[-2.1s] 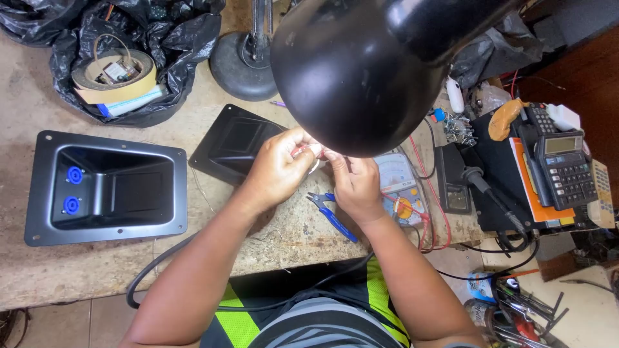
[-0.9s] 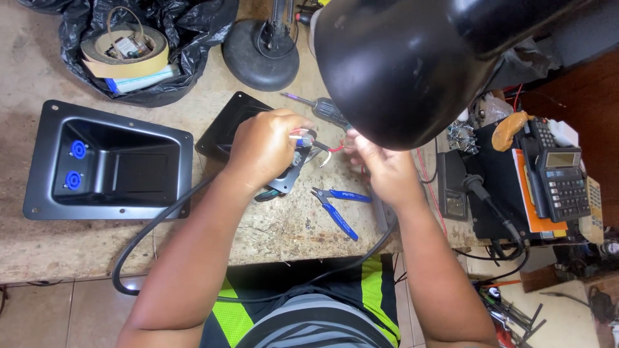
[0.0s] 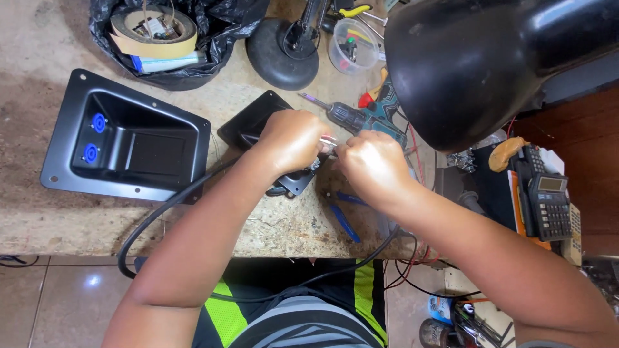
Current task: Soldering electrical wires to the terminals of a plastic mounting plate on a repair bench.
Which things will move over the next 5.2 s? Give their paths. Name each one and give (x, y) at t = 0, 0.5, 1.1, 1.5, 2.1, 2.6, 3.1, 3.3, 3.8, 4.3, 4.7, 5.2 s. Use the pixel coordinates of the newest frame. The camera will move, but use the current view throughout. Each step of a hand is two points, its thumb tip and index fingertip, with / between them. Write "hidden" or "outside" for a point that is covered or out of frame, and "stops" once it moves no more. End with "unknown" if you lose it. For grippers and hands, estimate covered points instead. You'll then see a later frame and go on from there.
black cable with red and white wires: (328, 142) (333, 146) (335, 152) (335, 147) (338, 156) (338, 157) (337, 147) (337, 152) (340, 158) (340, 164) (347, 165) (354, 168)
black plastic mounting plate: (251, 129) (254, 133) (253, 135) (250, 133) (254, 142) (254, 140) (254, 136) (255, 138) (260, 142) (260, 140) (268, 144) (272, 148)
left hand: (324, 149)/(322, 142) (339, 157)/(324, 148) (334, 158)/(324, 151) (337, 162)/(322, 146) (335, 164)/(326, 153) (335, 165)/(329, 155) (334, 171)/(327, 148) (335, 166)/(329, 153) (341, 170)/(334, 161) (345, 172)/(332, 164) (350, 173)/(343, 169) (355, 172)/(353, 177)
right hand: (343, 158)/(348, 159) (345, 161)/(347, 157) (360, 175)/(357, 143) (347, 161)/(347, 156) (357, 170)/(357, 161) (349, 163)/(348, 155) (343, 164)/(339, 161) (348, 165)/(345, 162) (359, 172)/(355, 166) (357, 173)/(353, 167) (367, 179)/(365, 171) (376, 174)/(373, 167)

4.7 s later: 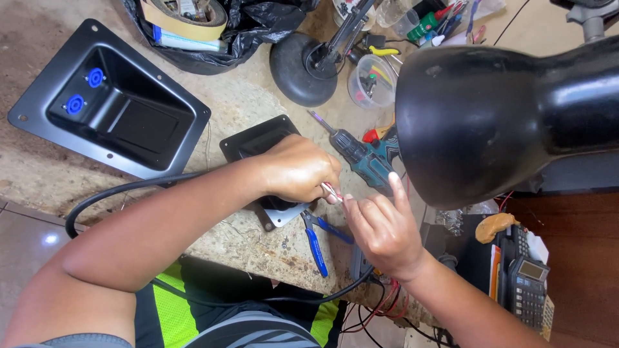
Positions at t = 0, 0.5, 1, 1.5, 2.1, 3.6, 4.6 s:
black cable with red and white wires: (332, 190) (338, 195) (318, 335) outside (326, 258) (321, 173) (327, 169)
black plastic mounting plate: (257, 145) (261, 149) (207, 238) hidden hidden (266, 150) (270, 155)
left hand: (333, 199)/(327, 193) (338, 199)/(335, 204) (304, 326)/outside outside (323, 266)/(287, 276) (338, 156)/(330, 146) (336, 145)/(330, 156)
right hand: (349, 210)/(349, 202) (358, 207)/(357, 199) (343, 336)/(356, 318) outside (361, 220)/(361, 193) (349, 173)/(356, 167) (348, 155)/(341, 156)

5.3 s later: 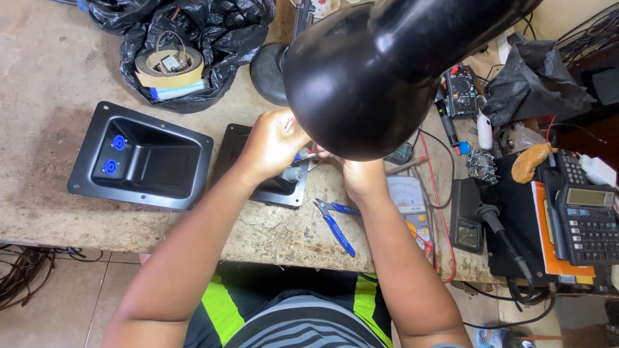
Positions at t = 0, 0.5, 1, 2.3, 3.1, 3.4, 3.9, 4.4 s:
left hand: (311, 127)/(315, 131) (317, 129)/(321, 129) (318, 130)/(320, 127) (308, 155)/(291, 153) (327, 151)/(324, 145) (320, 149)/(319, 138) (328, 150)/(323, 143) (333, 150)/(331, 148)
right hand: (325, 136)/(316, 145) (326, 139)/(319, 143) (346, 137)/(333, 146) (338, 144)/(336, 139) (336, 148)/(334, 143) (337, 147)/(334, 141) (338, 141)/(335, 142) (347, 142)/(341, 145)

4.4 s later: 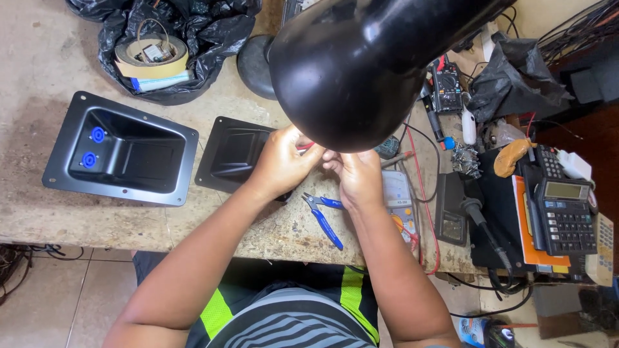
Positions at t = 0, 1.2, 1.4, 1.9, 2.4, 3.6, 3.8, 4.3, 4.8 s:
left hand: (321, 145)/(319, 142) (325, 145)/(326, 136) (325, 147)/(325, 137) (326, 147)/(325, 140) (322, 149)/(327, 127) (320, 145)/(309, 109) (320, 144)/(307, 110) (323, 147)/(314, 115) (322, 148)/(312, 118)
right hand: (336, 137)/(330, 140) (357, 140)/(360, 149) (345, 145)/(346, 150) (333, 137)/(341, 144) (336, 139)/(334, 140) (342, 146)/(345, 147) (338, 144)/(338, 143) (331, 152)/(333, 151) (334, 151)/(338, 151)

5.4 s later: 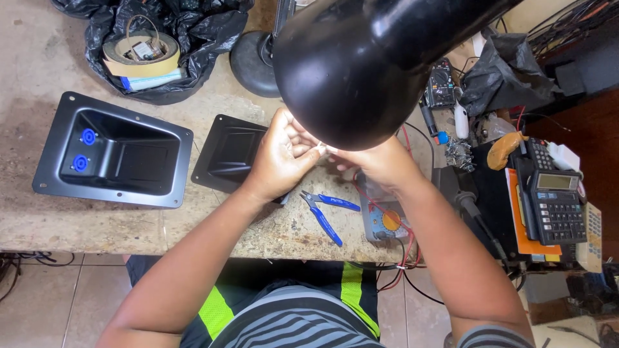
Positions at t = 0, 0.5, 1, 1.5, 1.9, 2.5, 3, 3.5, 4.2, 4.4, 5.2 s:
black cable with red and white wires: (319, 148) (316, 146) (317, 153) (307, 155) (309, 158) (310, 155) (309, 157) (308, 162) (306, 160) (307, 162) (303, 150)
left hand: (321, 150)/(306, 123) (318, 146)/(303, 130) (324, 151)/(308, 136) (321, 155)/(305, 143) (321, 157)/(302, 148) (325, 154)/(310, 135) (323, 155)/(312, 141) (322, 161)/(311, 144) (321, 158)/(306, 143) (324, 159)/(309, 145) (310, 149)/(313, 136)
right hand: (331, 151)/(330, 138) (338, 150)/(329, 143) (336, 153)/(333, 152) (331, 154)/(339, 145) (327, 177)/(324, 158) (343, 141)/(337, 140) (334, 155)/(330, 156) (337, 159)/(332, 160) (337, 175)/(331, 158) (332, 164)/(324, 166) (326, 137)/(325, 126)

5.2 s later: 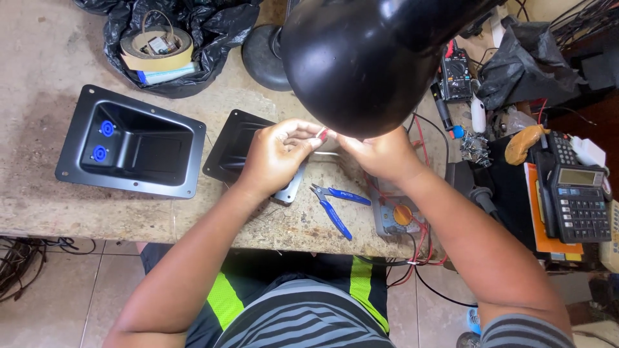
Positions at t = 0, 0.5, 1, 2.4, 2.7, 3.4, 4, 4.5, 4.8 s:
black cable with red and white wires: (311, 142) (322, 148) (318, 150) (323, 148) (310, 151) (308, 144) (308, 142) (300, 160) (282, 155)
left hand: (319, 141)/(322, 127) (321, 144)/(329, 148) (323, 157)/(327, 144) (326, 143)/(325, 134) (333, 162)/(320, 135) (326, 139)/(325, 136) (318, 139)/(317, 136) (324, 176)/(298, 133) (248, 240)/(246, 230)
right hand: (335, 128)/(335, 118) (339, 139)/(336, 124) (338, 140)/(333, 132) (333, 141)/(329, 130) (328, 129)/(326, 131) (334, 132)/(330, 134) (328, 129)/(325, 132) (387, 190)/(383, 182) (471, 247)/(462, 233)

